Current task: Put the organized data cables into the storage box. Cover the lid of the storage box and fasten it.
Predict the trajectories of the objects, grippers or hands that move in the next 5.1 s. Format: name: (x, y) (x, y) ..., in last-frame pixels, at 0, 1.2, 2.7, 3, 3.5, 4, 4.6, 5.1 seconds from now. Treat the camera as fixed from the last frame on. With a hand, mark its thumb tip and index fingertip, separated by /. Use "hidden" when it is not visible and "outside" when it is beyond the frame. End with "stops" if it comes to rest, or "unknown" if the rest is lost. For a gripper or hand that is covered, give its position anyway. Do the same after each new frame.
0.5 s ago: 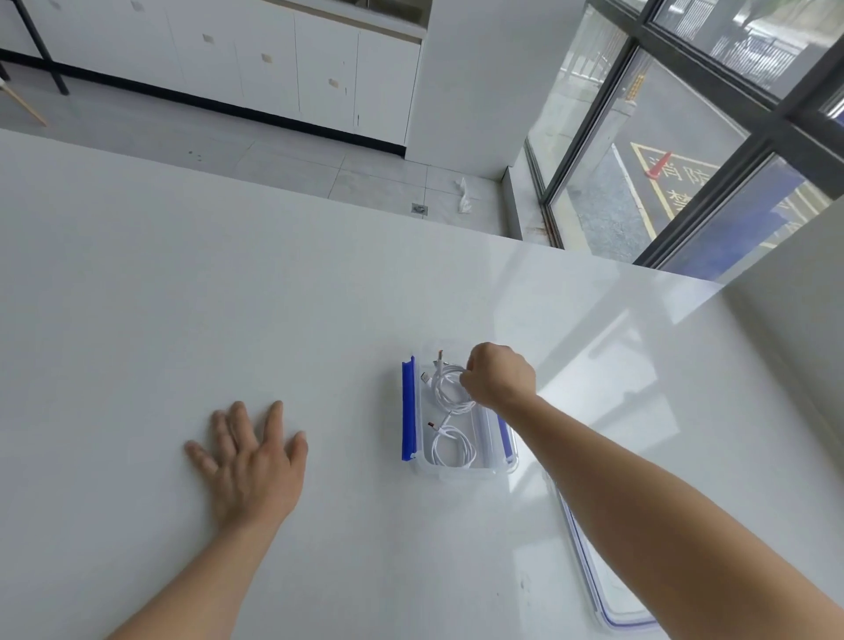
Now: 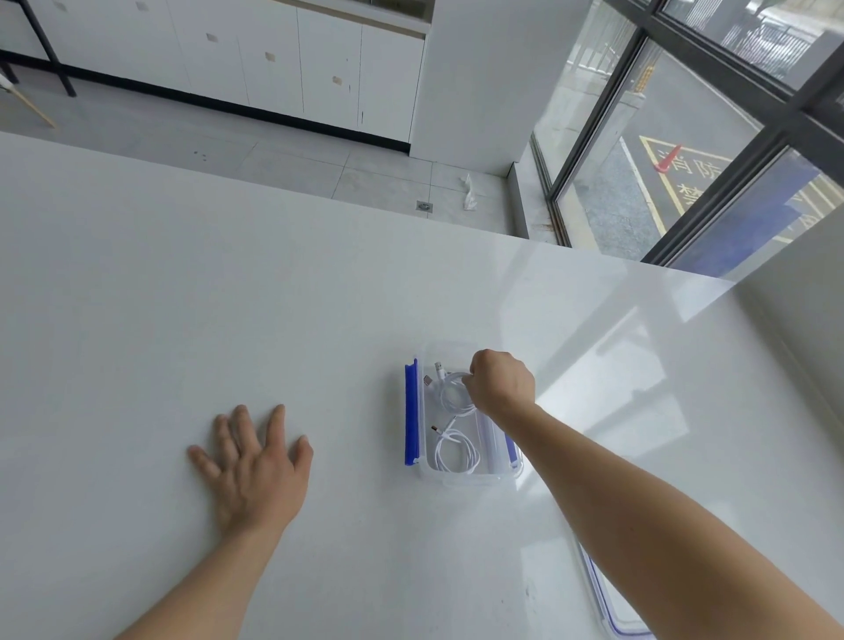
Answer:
coiled white data cable: (454, 392) (504, 427) stops
clear plastic lid with blue label: (611, 596) (656, 557) (555, 419) (505, 418) (487, 424) (480, 423) stops
clear storage box with blue latches: (460, 418) (460, 418) (463, 437) stops
left hand: (300, 449)/(273, 419) (424, 429)/(406, 414) (414, 433)/(419, 446) (437, 405)/(433, 432) (418, 408)/(403, 429) (416, 418)/(399, 432) (467, 452)/(437, 386) (443, 422)/(409, 376)
right hand: (480, 380)/(482, 385) (590, 515)/(582, 513) (597, 438)/(574, 436) (542, 427)/(526, 430) (513, 436)/(539, 455) (510, 432)/(531, 456) (486, 454)/(505, 406) (478, 450)/(499, 403)

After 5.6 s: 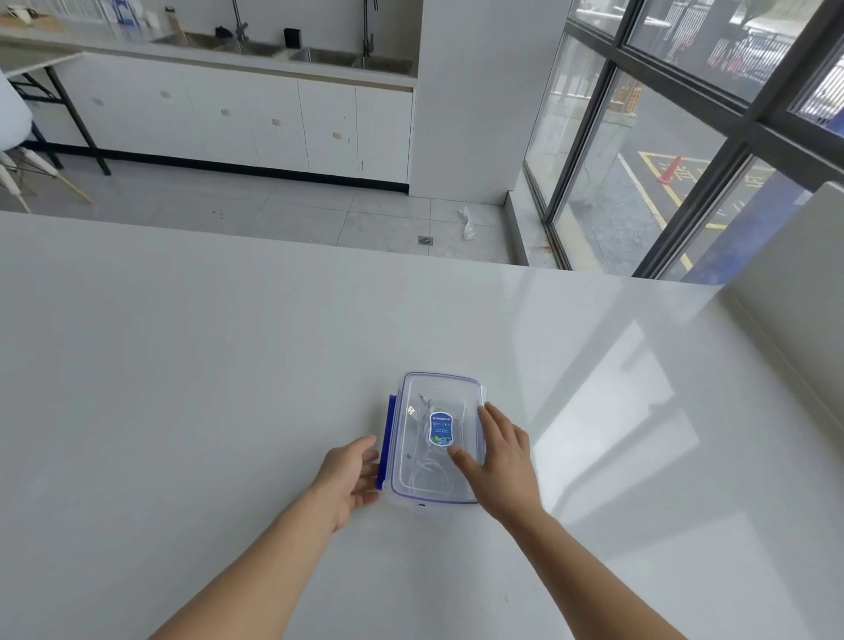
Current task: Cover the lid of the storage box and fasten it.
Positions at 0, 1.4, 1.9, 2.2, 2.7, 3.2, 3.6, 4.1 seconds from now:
left hand: (374, 441)/(383, 460) (404, 451)/(395, 443) (441, 430)/(431, 392) (457, 441)/(435, 396) stops
right hand: (452, 443)/(483, 406) (426, 452)/(435, 403) (434, 442)/(434, 403) (476, 428)/(461, 400) (480, 441)/(502, 446) (472, 454)/(479, 459) (476, 452)/(487, 464) (474, 446)/(481, 450)

